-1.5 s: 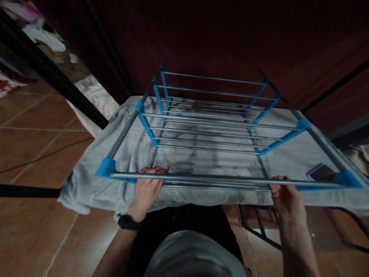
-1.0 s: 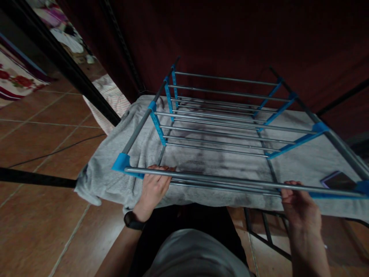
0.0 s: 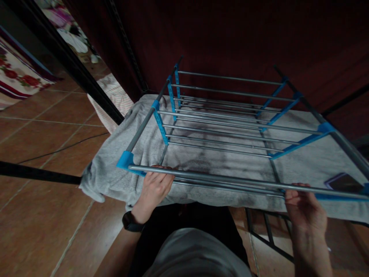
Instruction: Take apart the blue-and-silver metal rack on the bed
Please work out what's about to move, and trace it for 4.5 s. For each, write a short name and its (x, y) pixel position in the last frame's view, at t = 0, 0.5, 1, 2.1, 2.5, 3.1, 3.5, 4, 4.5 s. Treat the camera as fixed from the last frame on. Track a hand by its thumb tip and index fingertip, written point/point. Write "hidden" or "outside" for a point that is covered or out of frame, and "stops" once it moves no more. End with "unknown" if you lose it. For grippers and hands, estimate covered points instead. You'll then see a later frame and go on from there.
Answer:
left hand: (171, 176)/(175, 177) (170, 176)/(174, 178) (170, 176)/(175, 178) (170, 176)/(172, 178) (171, 176)/(173, 175) (160, 174)/(169, 166) (167, 180)/(169, 176) unknown
right hand: (303, 191)/(309, 188) (310, 191)/(315, 187) (309, 191)/(313, 188) (308, 190)/(313, 186) (305, 186)/(311, 186) (304, 185)/(314, 186) (307, 185)/(311, 187) (312, 186)/(316, 189) (312, 187)/(313, 188)

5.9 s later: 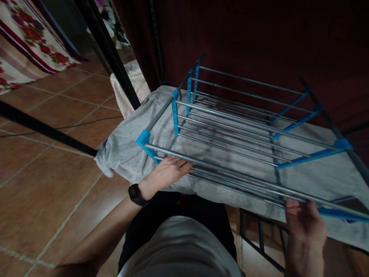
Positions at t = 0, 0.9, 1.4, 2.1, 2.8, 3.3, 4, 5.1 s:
silver metal rod: (225, 180) (226, 180) (228, 180) (224, 181) (231, 182) stops

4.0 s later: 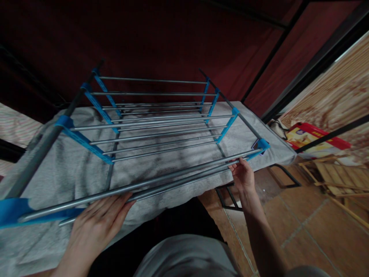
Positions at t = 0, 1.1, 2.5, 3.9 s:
left hand: (127, 210)/(132, 200) (130, 210)/(130, 198) (133, 206)/(133, 195) (101, 222)/(105, 202)
right hand: (239, 159)/(240, 160) (240, 158)/(239, 159) (214, 167)/(214, 169) (215, 168)/(216, 169)

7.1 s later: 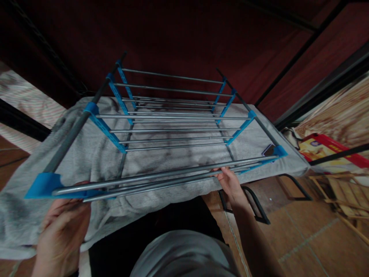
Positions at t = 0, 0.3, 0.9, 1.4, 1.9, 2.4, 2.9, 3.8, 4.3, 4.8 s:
left hand: (88, 202)/(85, 195) (100, 192)/(93, 189) (105, 180)/(99, 181) (103, 182)/(95, 182) (102, 182)/(94, 181) (102, 182)/(94, 182) (101, 184)/(96, 182) (102, 185)/(98, 185) stops
right hand: (221, 168)/(221, 170) (220, 167)/(221, 170) (221, 168)/(221, 170) (218, 169)/(217, 171) (193, 181)/(189, 180) (181, 184)/(174, 179) stops

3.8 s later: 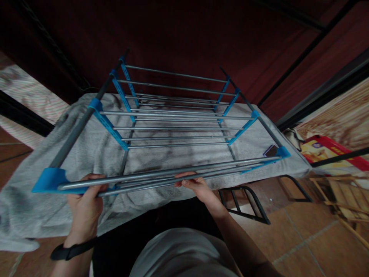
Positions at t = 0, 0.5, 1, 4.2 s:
left hand: (105, 181)/(101, 181) (105, 181)/(101, 182) (105, 180)/(101, 181) (102, 189)/(93, 187)
right hand: (182, 182)/(176, 178) (182, 182)/(176, 178) (182, 181)/(178, 178) (137, 201)/(130, 198)

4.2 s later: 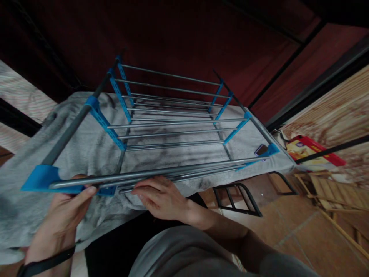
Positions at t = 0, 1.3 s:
left hand: (102, 189)/(91, 187) (66, 197)/(80, 181)
right hand: (139, 198)/(131, 196) (157, 178)/(157, 182)

